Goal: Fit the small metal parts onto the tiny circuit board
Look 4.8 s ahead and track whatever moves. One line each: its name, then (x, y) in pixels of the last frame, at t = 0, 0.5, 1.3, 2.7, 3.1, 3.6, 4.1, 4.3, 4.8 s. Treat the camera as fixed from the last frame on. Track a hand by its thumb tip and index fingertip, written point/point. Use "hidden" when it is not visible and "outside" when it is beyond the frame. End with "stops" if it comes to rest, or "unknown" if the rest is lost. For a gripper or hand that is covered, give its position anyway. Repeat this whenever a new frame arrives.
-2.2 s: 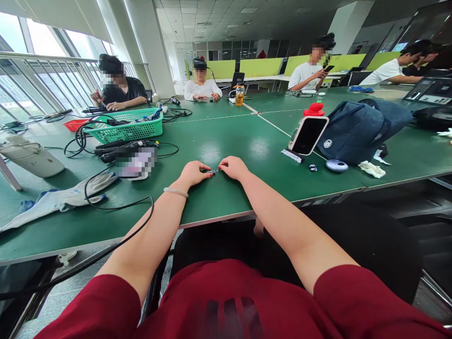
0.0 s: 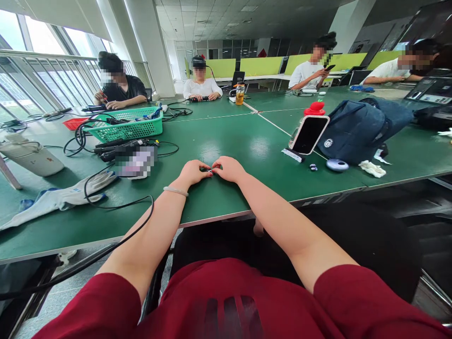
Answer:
tiny circuit board: (211, 170) (208, 166) hidden (211, 166) (206, 163) (206, 162) (212, 163) stops
left hand: (212, 174)/(211, 169) (209, 158)/(213, 161) (165, 165)/(166, 161) (210, 164)/(212, 161) (204, 160)/(209, 159) (205, 165)/(210, 157) (212, 168)/(214, 159) stops

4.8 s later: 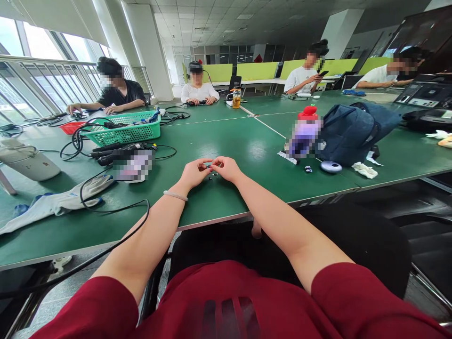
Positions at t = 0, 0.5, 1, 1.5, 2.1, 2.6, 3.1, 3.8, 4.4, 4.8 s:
tiny circuit board: (208, 165) (196, 169) (199, 166) (201, 167) (201, 167) (202, 168) (202, 168) stops
left hand: (211, 170)/(212, 162) (200, 171)/(202, 167) (203, 168)/(203, 165) (204, 170)/(206, 165) (205, 169)/(204, 166) (205, 170)/(204, 167) (205, 171)/(205, 167) (210, 176)/(208, 169) (206, 175)/(202, 170) (207, 177)/(202, 170)
right hand: (210, 167)/(212, 168) (216, 174)/(216, 174) (214, 176)/(212, 177) (215, 173)/(214, 175) (213, 174)/(212, 175) (213, 175)/(212, 177) (211, 176)/(216, 177) (209, 170)/(209, 172) (209, 180)/(210, 179) (211, 177)/(212, 179)

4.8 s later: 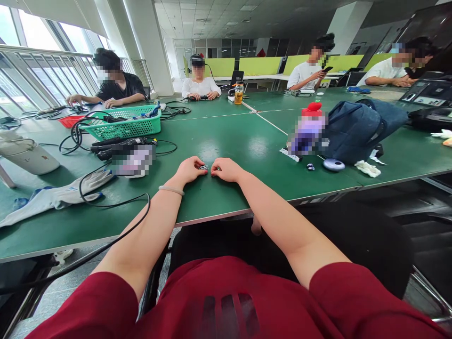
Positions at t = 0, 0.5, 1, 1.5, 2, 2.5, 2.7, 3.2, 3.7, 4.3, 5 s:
right hand: (212, 173)/(212, 175) (210, 166)/(210, 168) (210, 166)/(211, 166) (218, 173)/(217, 173) (214, 165)/(211, 166) (214, 163)/(210, 163) (219, 169)/(217, 168) (219, 167)/(218, 170) (219, 167)/(218, 171) (211, 165)/(209, 168) (209, 166)/(211, 165)

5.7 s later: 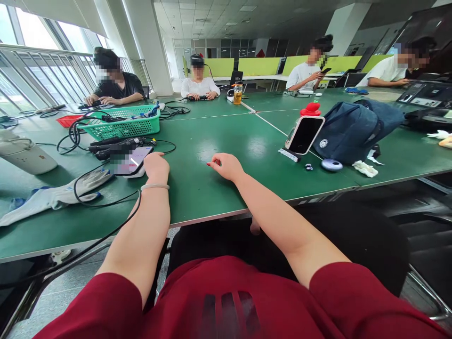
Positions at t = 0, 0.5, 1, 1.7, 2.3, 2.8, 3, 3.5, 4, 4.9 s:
left hand: (163, 160)/(166, 155) (165, 165)/(165, 161) (185, 157)/(185, 154) (207, 158)/(209, 156) (210, 164)/(211, 158) (212, 165)/(213, 155) (212, 165)/(213, 156) (204, 164)/(206, 159) (206, 166)/(206, 163) (212, 174)/(207, 167)
right hand: (207, 163)/(213, 167) (209, 163)/(213, 167) (209, 172)/(211, 169) (210, 173)/(207, 173) (213, 159)/(209, 159) (211, 158)/(213, 161) (210, 158)/(213, 162) (213, 157)/(213, 157) (219, 164)/(216, 166) (209, 167)/(210, 169)

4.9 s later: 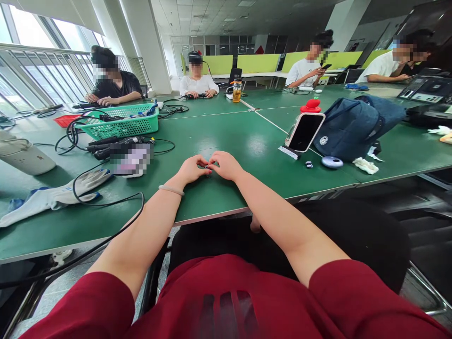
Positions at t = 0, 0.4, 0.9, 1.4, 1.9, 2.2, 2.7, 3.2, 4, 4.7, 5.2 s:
left hand: (211, 173)/(206, 166) (206, 170)/(201, 164) (205, 170)/(200, 165) (212, 171)/(207, 165) (202, 168)/(197, 164) (203, 167)/(197, 163) (209, 166)/(203, 162) stops
right hand: (208, 166)/(209, 167) (208, 173)/(210, 173) (208, 171)/(209, 174) (209, 163)/(209, 166) (205, 172)/(207, 172) (207, 170)/(207, 171) (210, 162)/(208, 163) (210, 161)/(208, 163) (218, 170)/(216, 167) (215, 163)/(210, 162) (208, 161)/(207, 163)

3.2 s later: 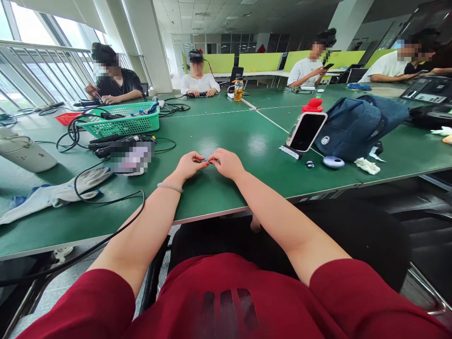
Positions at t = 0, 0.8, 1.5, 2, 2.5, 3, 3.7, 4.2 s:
right hand: (211, 160)/(209, 162) (219, 168)/(217, 166) (216, 162)/(211, 161) (208, 160)/(208, 162) (207, 160)/(209, 161) (222, 165)/(220, 163) stops

